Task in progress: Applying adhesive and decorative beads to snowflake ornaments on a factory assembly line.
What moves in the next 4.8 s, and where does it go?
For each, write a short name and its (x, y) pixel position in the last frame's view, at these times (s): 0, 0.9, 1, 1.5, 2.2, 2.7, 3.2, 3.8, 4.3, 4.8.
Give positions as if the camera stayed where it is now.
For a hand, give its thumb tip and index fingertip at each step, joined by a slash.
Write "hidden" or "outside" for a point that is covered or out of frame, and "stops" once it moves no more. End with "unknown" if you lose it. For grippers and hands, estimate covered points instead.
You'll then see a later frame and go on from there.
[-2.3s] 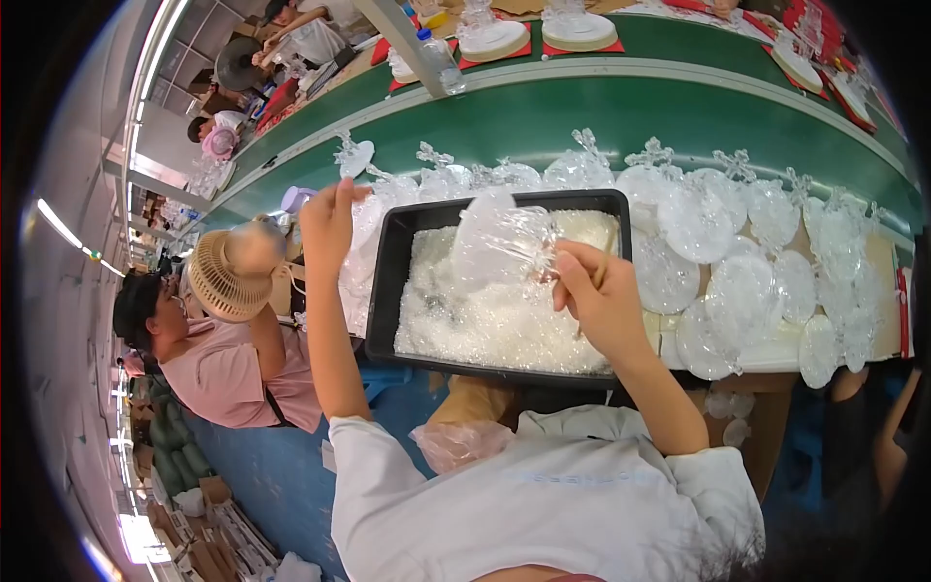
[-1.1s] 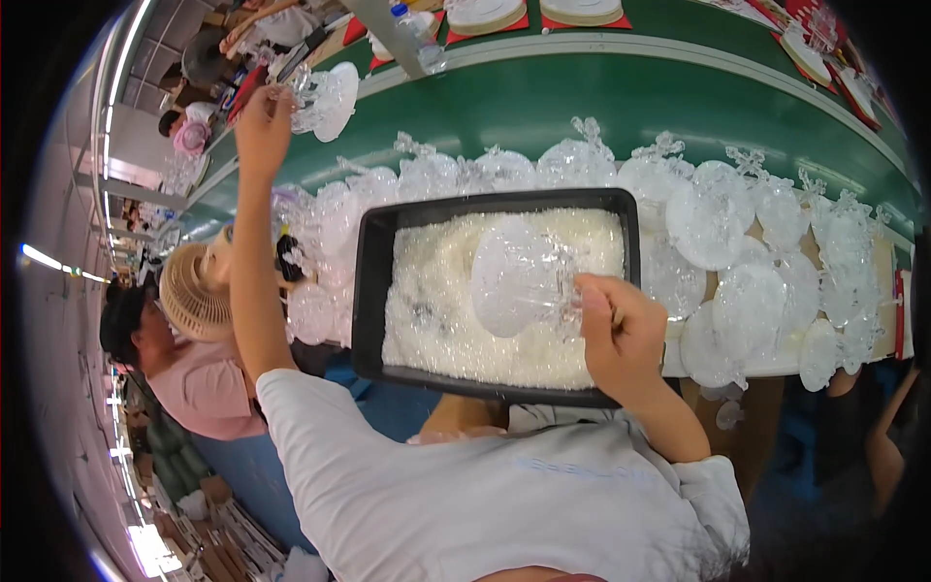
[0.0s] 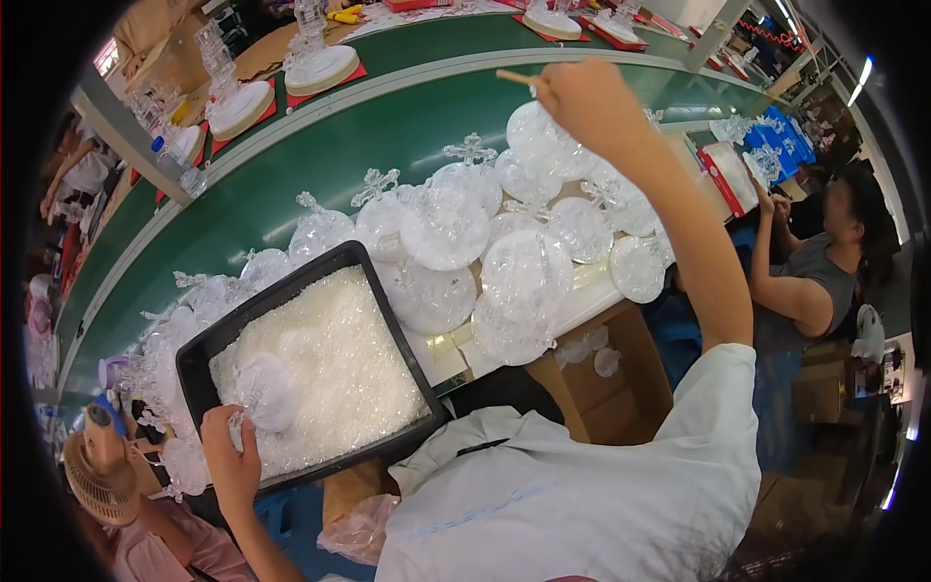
clear ornament with round white base: (547, 138) (534, 171) (537, 174) (533, 189) stops
clear ornament with round white base: (262, 393) (262, 398) (262, 398) (262, 398) (262, 398) (262, 398) (280, 410) (292, 350) (338, 393) (333, 371)
thin wooden glue brush: (518, 77) (504, 136) (509, 142) (500, 161) (519, 174) (329, 342) (240, 422) (298, 378) (289, 388) (280, 397)
left hand: (243, 425)/(236, 415) (357, 249)/(364, 214) (431, 165)/(444, 128) (471, 150)/(462, 148) (392, 196)/(406, 168) (206, 392)/(209, 377) (219, 430)/(215, 417) (273, 354)/(282, 332) (308, 409)/(279, 368) (322, 425)/(280, 378)
right hand: (539, 91)/(552, 91) (516, 142)/(527, 141) (517, 145)/(525, 144) (512, 164)/(514, 161) (523, 190)/(514, 163) (359, 314)/(325, 305) (263, 414)/(253, 393) (317, 393)/(324, 375) (276, 387)/(276, 376) (304, 387)/(284, 378)

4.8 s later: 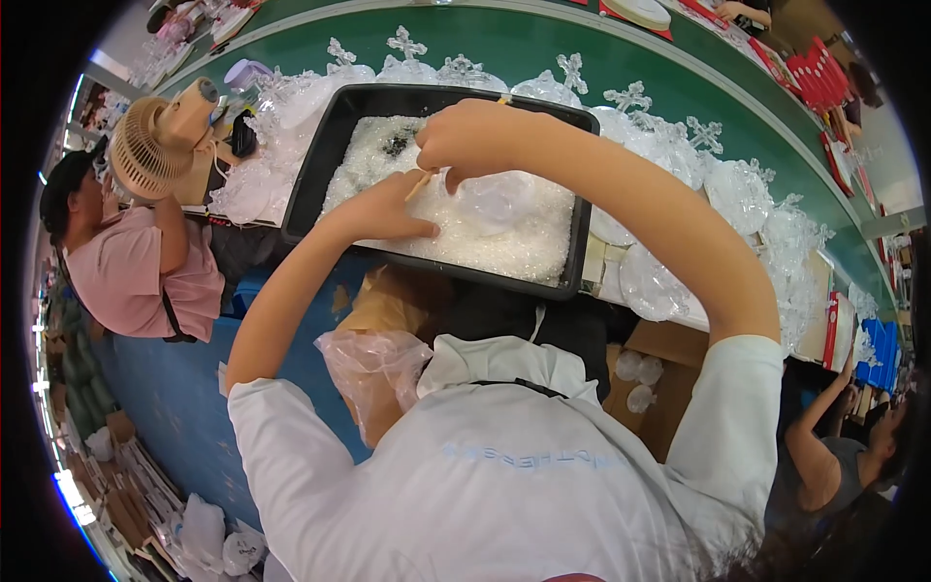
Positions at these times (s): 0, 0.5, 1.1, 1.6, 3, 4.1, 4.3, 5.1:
clear ornament with round white base: (492, 196) (499, 177) (450, 133) (455, 152) (416, 127) (460, 130) (569, 112) (704, 166)
thin wooden glue brush: (425, 180) (438, 131) (448, 169) (485, 213) (463, 191) (503, 200) (645, 248) (759, 119)
left hand: (435, 235)/(423, 174) (443, 223)/(439, 173) (406, 125)/(421, 108) (360, 105)/(390, 85) (336, 126)/(346, 84) (378, 29)/(400, 26) outside (652, 133)/(655, 123)
right hand: (456, 188)/(442, 169) (478, 141)/(471, 129) (487, 177)/(487, 170) (510, 189)/(515, 192) (486, 174)/(502, 179) (547, 184)/(556, 175) (664, 211)/(680, 194) (757, 154)/(773, 142)

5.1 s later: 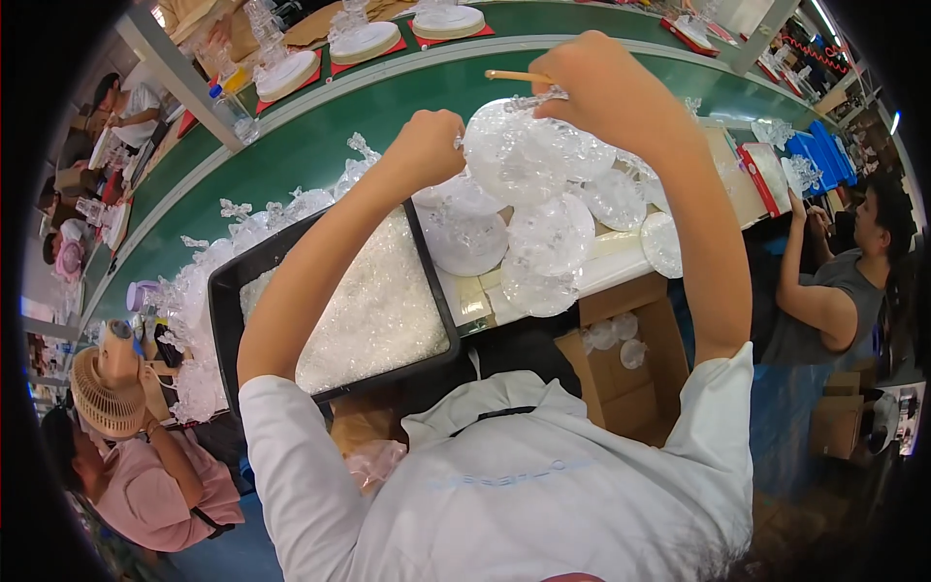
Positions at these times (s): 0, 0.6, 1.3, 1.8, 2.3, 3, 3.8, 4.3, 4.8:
clear ornament with round white base: (516, 148) (488, 156) (525, 176) (519, 176) (483, 174) stops
clear ornament with round white base: hidden hidden hidden hidden hidden hidden hidden (159, 306) (204, 253)
thin wooden glue brush: (521, 76) (481, 98) (457, 136) (465, 120) (525, 422) (407, 371) (405, 333) (397, 304) (390, 271)
left hand: (458, 152)/(458, 140) (457, 156)/(469, 129) (452, 155)/(457, 134) (446, 162)/(459, 116) (331, 242)/(336, 235) (302, 255)/(293, 273) (167, 275)/(152, 277) (149, 299)/(149, 311) (155, 256)/(155, 245)
right hand: (540, 109)/(549, 85) (513, 116)/(513, 98) (509, 128)/(505, 123) (491, 129)/(488, 113) (502, 409)/(494, 384) (358, 366)/(366, 328) (363, 333)/(369, 316) (364, 327)/(366, 313) (380, 271)/(368, 267)

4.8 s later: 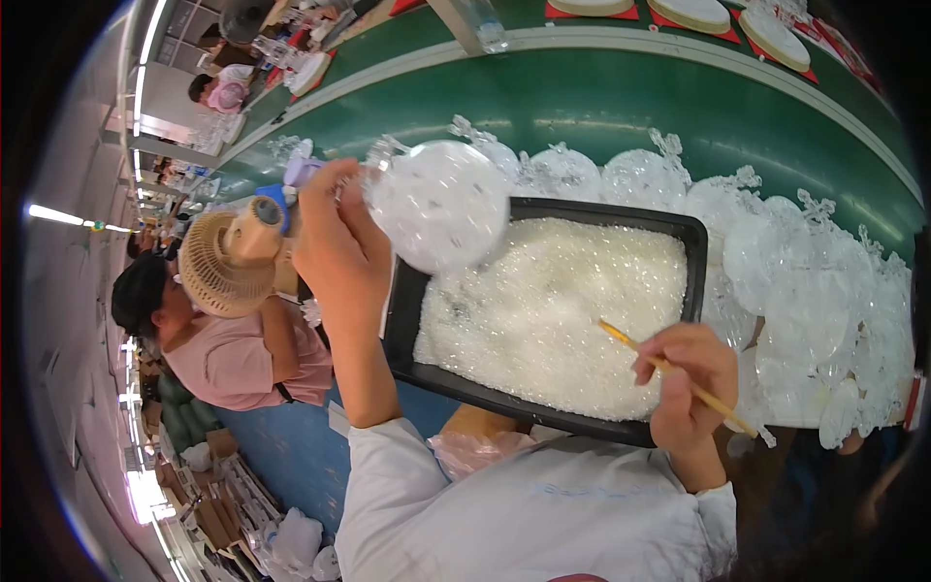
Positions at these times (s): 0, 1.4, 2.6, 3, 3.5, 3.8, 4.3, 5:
clear ornament with round white base: (433, 204) (548, 281) (554, 291) (550, 297) (543, 316) (543, 324) (540, 333) (542, 324)
thin wooden glue brush: (681, 380) (638, 377) (619, 391) (631, 393) (639, 384) (624, 381) (623, 382) (644, 387)
left hand: (348, 181)/(352, 163) (504, 282)/(510, 262) (514, 298)/(525, 274) (499, 337)/(509, 325) (502, 394)/(519, 384) (515, 404)/(538, 400) (514, 415)/(535, 414) (508, 391)/(527, 384)
right hand: (669, 369)/(660, 356) (606, 365)/(610, 355) (586, 383)/(594, 358) (596, 396)/(608, 372) (604, 388)/(620, 367) (595, 396)/(604, 358) (599, 386)/(608, 364) (606, 380)/(621, 369)

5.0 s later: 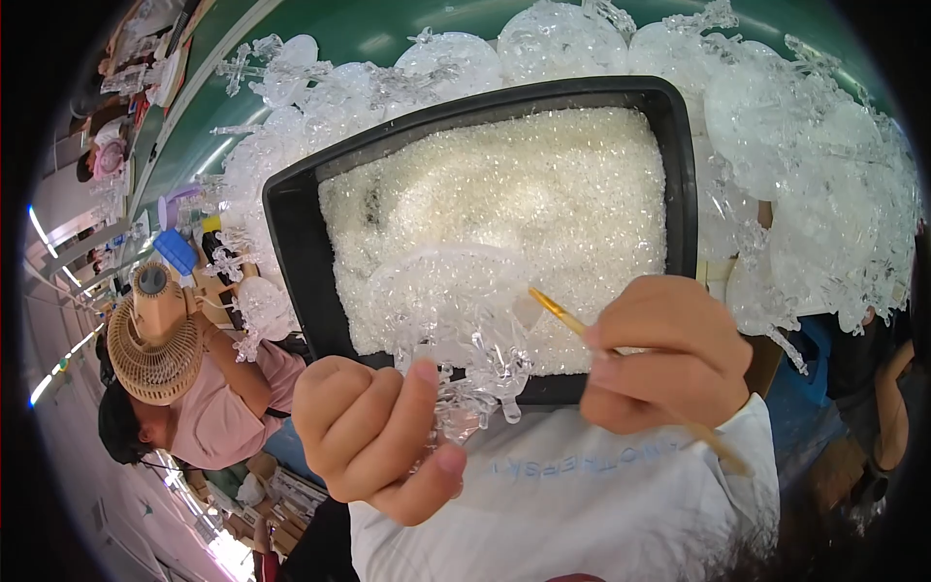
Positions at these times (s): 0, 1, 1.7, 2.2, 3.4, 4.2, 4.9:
clear ornament with round white base: (454, 332) (440, 317) (431, 306) (433, 317) (380, 297) (343, 357) (340, 340)
clear ornament with round white base: (279, 67) (279, 67) (279, 67) (279, 67) outside (442, 425) (416, 313)
thin wooden glue brush: (637, 378) (639, 389) (600, 398) (589, 388) hidden (572, 568) (522, 420)
left hand: (439, 445)/(453, 451) (333, 348)/(325, 287) (364, 338)/(333, 285) (369, 322)/(355, 294) (285, 202)/(275, 192) (257, 281)/(251, 277) (290, 326)/(281, 276)
right hand: (579, 368)/(597, 366) (586, 375)/(597, 378) (558, 379)/(560, 365) (562, 379)/(552, 374) unknown

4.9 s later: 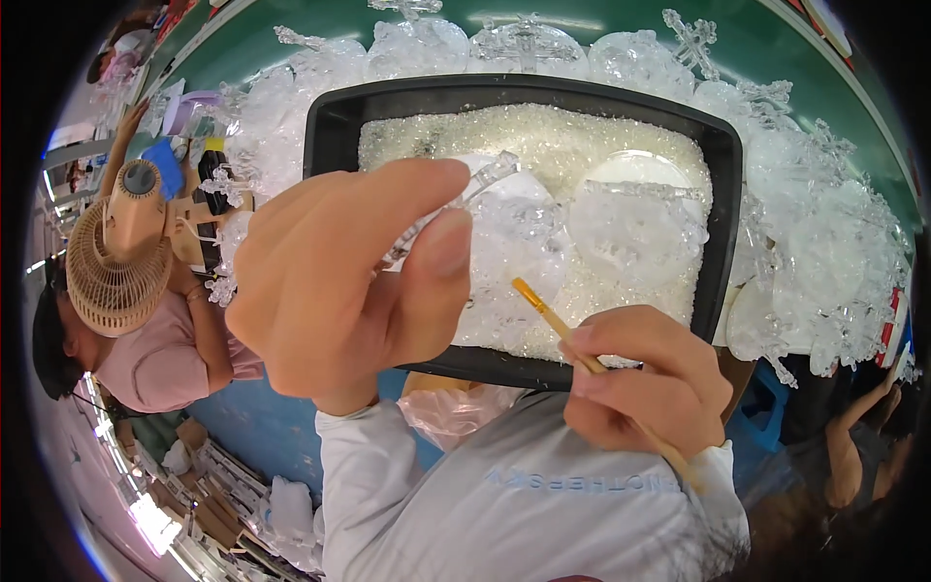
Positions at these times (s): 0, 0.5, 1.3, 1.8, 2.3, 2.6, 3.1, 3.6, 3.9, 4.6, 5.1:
clear ornament with round white base: (495, 240) (512, 234) (512, 254) (528, 229) (531, 239) (525, 241) (522, 248) (482, 240) (473, 245) (470, 215) (477, 215)
thin wooden glue brush: (608, 386) (617, 392) (627, 391) (582, 389) (572, 398) (611, 389) (614, 397) (592, 407) (583, 417) (530, 399) (518, 389)
left hand: (444, 198)/(418, 147) (442, 220)/(408, 152) (444, 180)/(413, 125) (485, 213)/(448, 128) (484, 274)/(438, 151) (474, 275)/(425, 157) (446, 188)/(405, 123) (339, 115)/(329, 93) (345, 102)/(330, 83) (363, 89)/(355, 79) (368, 97)/(359, 82)
right hand: (568, 370)/(593, 367) (571, 369)/(596, 359) (574, 379)/(599, 370) (551, 390)/(557, 363) (541, 391)/(547, 363) (562, 380)/(581, 358) (577, 388)/(599, 392) (567, 385)/(585, 399) (554, 392)/(567, 401) (510, 382)/(517, 387) (495, 377)/(512, 369)

